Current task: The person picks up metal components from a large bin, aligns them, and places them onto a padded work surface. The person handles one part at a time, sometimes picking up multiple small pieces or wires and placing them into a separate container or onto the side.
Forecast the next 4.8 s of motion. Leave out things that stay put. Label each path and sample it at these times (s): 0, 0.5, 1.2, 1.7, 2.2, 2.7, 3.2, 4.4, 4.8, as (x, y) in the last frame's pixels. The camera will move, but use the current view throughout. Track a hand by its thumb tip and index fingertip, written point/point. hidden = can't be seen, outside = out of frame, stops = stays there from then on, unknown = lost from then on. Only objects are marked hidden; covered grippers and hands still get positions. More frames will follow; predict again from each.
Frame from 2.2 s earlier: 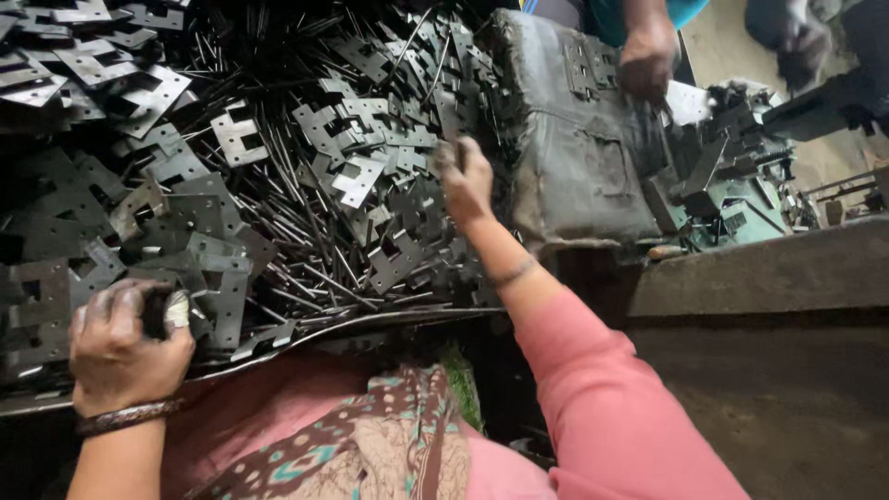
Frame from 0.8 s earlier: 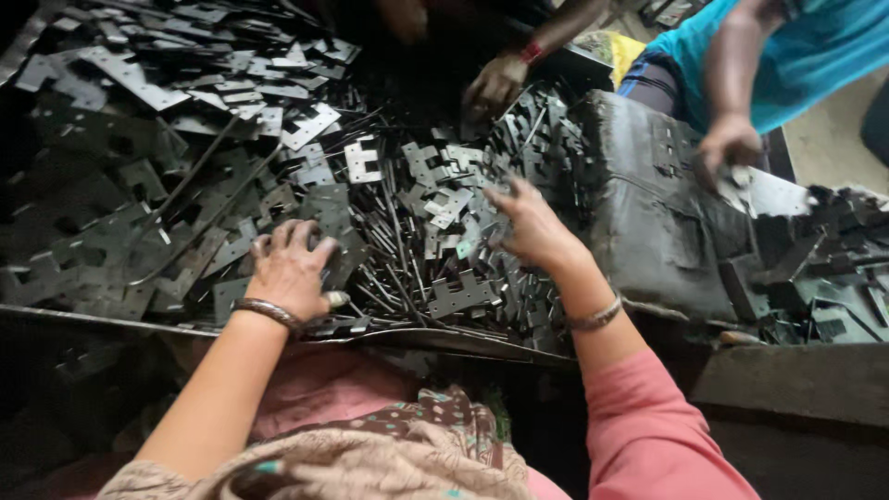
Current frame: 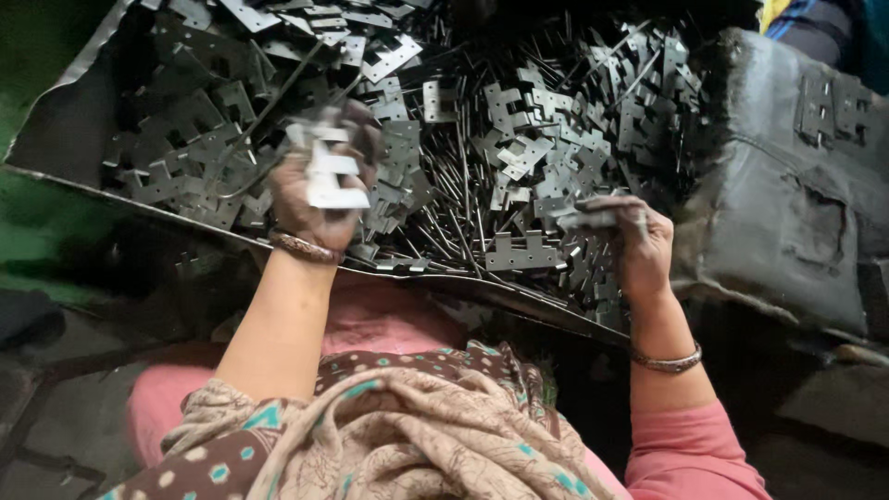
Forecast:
notched steel hinge leaf: (333, 172) (477, 249) (441, 228) (689, 167) (797, 211) (797, 211) (797, 211) hidden hidden
notched steel hinge leaf: (583, 217) (592, 231) (488, 237) (696, 167) (817, 208) (817, 208) (817, 208) hidden hidden
notched steel hinge leaf: (522, 253) (522, 253) (522, 253) (522, 253) (522, 253) (534, 247) (546, 240) (540, 181) (518, 215)
notched steel hinge leaf: hidden hidden hidden hidden hidden hidden (423, 212) (399, 197) (372, 178)
left hand: (318, 133)/(344, 115) (453, 243)/(466, 236) (461, 239)/(479, 219) (392, 242)/(367, 214) (380, 226)/(365, 210) (393, 202)/(385, 189) (415, 213)/(416, 200) (376, 182)/(371, 170) (373, 211)/(354, 197)
right hand: (612, 210)/(592, 208) (584, 249)/(613, 200) (508, 255)/(510, 202) (693, 206)/(698, 183) (653, 217)/(660, 192) (518, 277)/(491, 254) (561, 254)/(569, 226) (544, 204)/(543, 182) (523, 239)/(521, 217)

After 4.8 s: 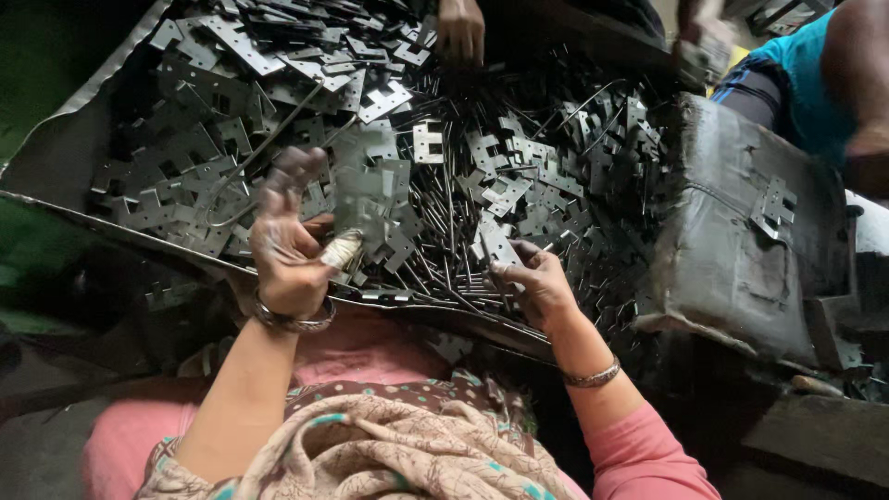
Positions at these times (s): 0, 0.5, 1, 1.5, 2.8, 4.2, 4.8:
notched steel hinge leaf: (495, 244) (493, 252) (530, 242) hidden hidden hidden hidden
notched steel hinge leaf: (354, 208) (401, 272) (521, 244) hidden hidden hidden hidden
notched steel hinge leaf: hidden hidden hidden hidden (404, 211) (775, 227) (755, 258)
notched steel hinge leaf: hidden hidden hidden hidden (534, 246) (780, 225) (768, 262)
notched steel hinge leaf: hidden hidden hidden hidden hidden (385, 259) (409, 231)
left hand: (355, 239)/(337, 226) (417, 285)/(419, 242) (445, 267)/(427, 217) (353, 217)/(370, 199) (415, 215)/(418, 198) (368, 255)/(347, 226) (406, 227)/(411, 210)
right hand: (499, 267)/(497, 246) (482, 273)/(490, 251) (554, 258)/(551, 230) (709, 246)/(726, 217) (555, 277)/(543, 234) (751, 254)/(766, 237) (543, 268)/(514, 231)

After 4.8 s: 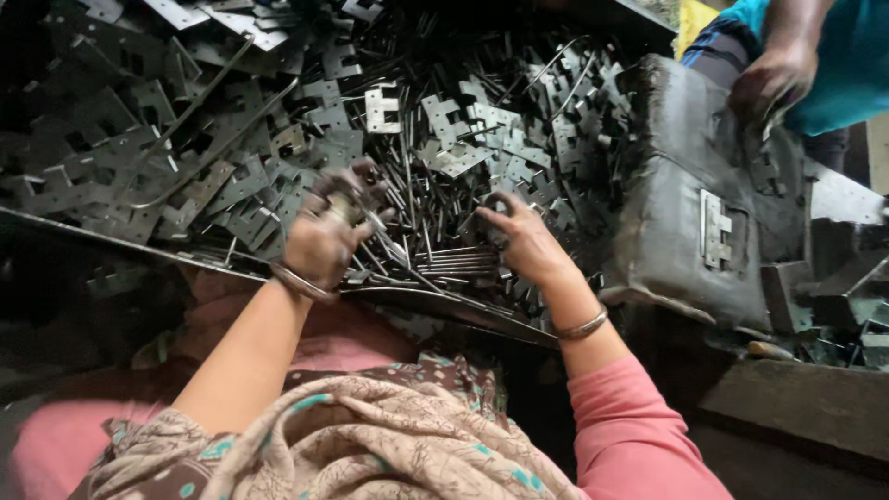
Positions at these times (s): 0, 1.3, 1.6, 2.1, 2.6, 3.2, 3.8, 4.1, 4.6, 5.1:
notched steel hinge leaf: (364, 211) (425, 249) (490, 235) (709, 209) (701, 228) hidden hidden hidden hidden hidden
notched steel hinge leaf: (492, 219) (436, 271) (500, 233) (715, 210) (716, 233) hidden hidden hidden hidden hidden
notched steel hinge leaf: hidden hidden hidden hidden (324, 192) (447, 261) (290, 199) (335, 199) (404, 224) (424, 255)
notched steel hinge leaf: hidden hidden hidden hidden hidden (516, 244) (488, 239) (496, 238) (517, 238) (447, 271)
left hand: (362, 207)/(367, 188) (440, 235)/(455, 235) (366, 245)/(355, 231) (289, 238)/(268, 219) (334, 176)/(344, 166) (428, 261)/(428, 257) (305, 179)/(312, 173) (359, 192)/(359, 183) (406, 236)/(410, 222) (422, 245)/(430, 230)
right hand: (510, 246)/(479, 209) (450, 281)/(445, 222) (512, 256)/(507, 217) (698, 235)/(729, 193) (504, 217)/(488, 191) (544, 250)/(541, 238) (508, 268)/(501, 239) (505, 262)/(503, 235) (523, 260)/(525, 220) (462, 283)/(449, 236)

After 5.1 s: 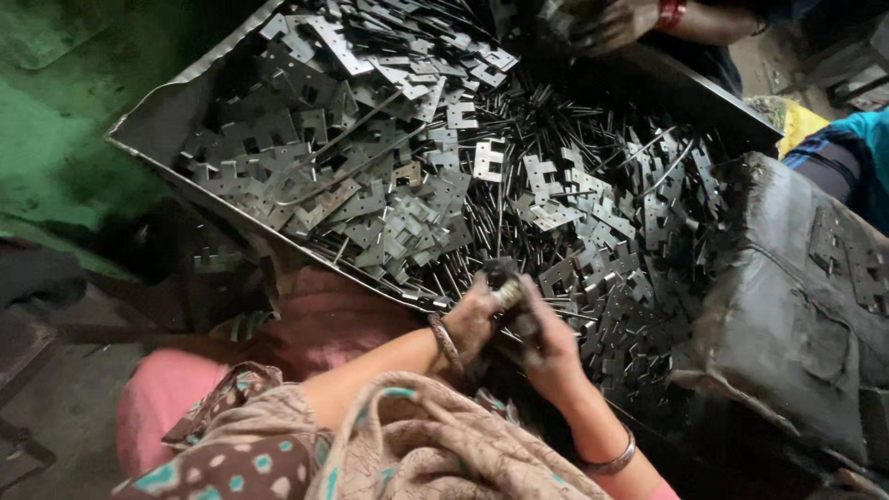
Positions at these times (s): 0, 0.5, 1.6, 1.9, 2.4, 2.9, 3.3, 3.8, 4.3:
notched steel hinge leaf: (500, 289) (693, 302) (801, 338) hidden hidden hidden hidden hidden hidden
notched steel hinge leaf: (520, 308) (702, 306) (814, 346) hidden hidden hidden hidden hidden hidden
notched steel hinge leaf: hidden hidden (464, 219) (458, 233) (505, 302) (499, 324) (493, 288) (614, 283) (782, 331)
notched steel hinge leaf: hidden hidden hidden (617, 278) (668, 310) (621, 319) (596, 306) (624, 286) (797, 338)
left hand: (503, 278)/(511, 267) (420, 250)/(413, 209) (442, 207)/(455, 199) (443, 207)/(455, 201) (497, 297)/(502, 284) (484, 312)/(483, 314) (500, 272)/(510, 266) (502, 307)/(517, 263) (446, 269)/(471, 249)
right hand: (531, 323)/(530, 276) (708, 330)/(723, 303) (599, 304)/(577, 291) (613, 288)/(610, 274) (689, 310)/(667, 287) (632, 314)/(610, 281) (576, 315)/(592, 282) (631, 316)/(637, 285) (732, 330)/(750, 300)

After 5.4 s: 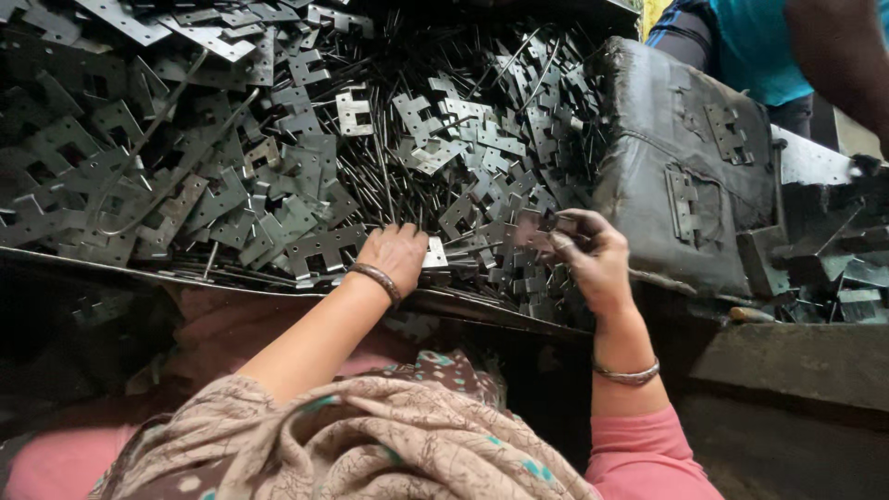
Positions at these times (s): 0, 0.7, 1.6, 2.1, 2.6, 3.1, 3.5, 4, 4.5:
notched steel hinge leaf: (432, 253) (376, 219) (602, 197) (664, 194) (691, 208) stops
notched steel hinge leaf: (535, 231) (556, 227) (611, 198) (673, 195) (706, 215) (706, 215) (706, 215) (706, 215) hidden
notched steel hinge leaf: hidden hidden hidden (374, 214) (409, 227) (430, 266) (376, 245) (419, 247) (699, 173)
notched steel hinge leaf: hidden hidden hidden hidden (532, 222) (522, 191) (524, 219) (439, 271) (706, 173)
left hand: (410, 258)/(413, 247) (401, 239)/(403, 221) (366, 253)/(362, 233) (365, 235)/(367, 207) (414, 237)/(418, 223) (405, 269)/(411, 258) (382, 222)/(389, 212) (434, 238)/(439, 232) (301, 234)/(292, 208)
right hand: (557, 234)/(559, 216) (568, 228)/(570, 205) (614, 219)/(617, 194) (639, 201)/(648, 173) (530, 243)/(530, 203) (555, 205)/(560, 196) (532, 243)/(528, 216) (453, 282)/(448, 235) (692, 212)/(712, 176)

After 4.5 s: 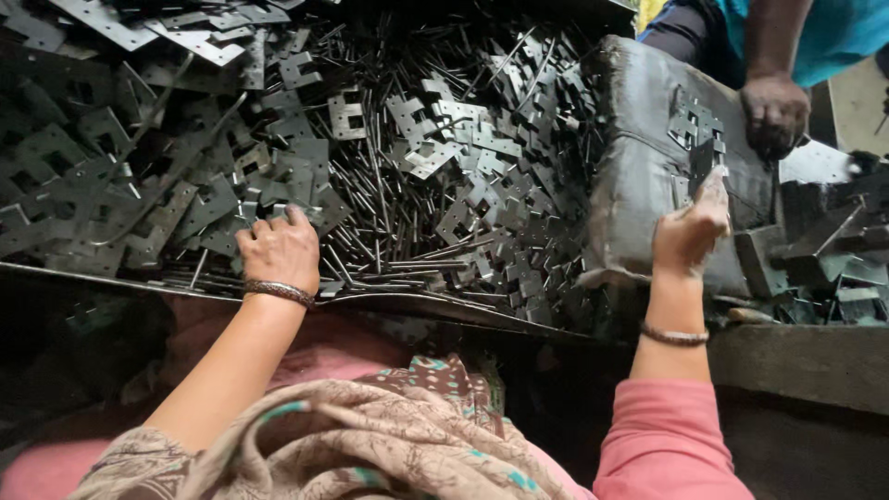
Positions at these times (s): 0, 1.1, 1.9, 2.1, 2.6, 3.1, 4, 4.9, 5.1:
notched steel hinge leaf: (702, 167) (703, 200) stops
notched steel hinge leaf: (708, 167) (715, 203) stops
notched steel hinge leaf: (285, 212) (404, 257) (304, 223) (310, 232) (388, 281) (475, 225) (748, 233) stops
notched steel hinge leaf: hidden hidden (511, 250) (508, 216) (449, 254) (485, 224) (755, 235) stops
notched steel hinge leaf: hidden hidden hidden hidden hidden hidden (376, 260) (417, 257) (428, 272)
left hand: (295, 238)/(286, 213) (383, 272)/(385, 256) (303, 197)/(311, 185) (320, 209)/(324, 193) (400, 251)/(431, 239) (377, 272)/(362, 236) (349, 238)/(365, 236) (395, 272)/(403, 261) (407, 274)/(408, 271)
right hand: (695, 206)/(714, 169) (482, 216)/(478, 186) (512, 258)/(503, 242) (527, 222)/(526, 211) (472, 291)/(452, 276) (492, 245)/(484, 209) (487, 262)/(466, 219) (516, 251)/(515, 221) (533, 251)/(532, 232)

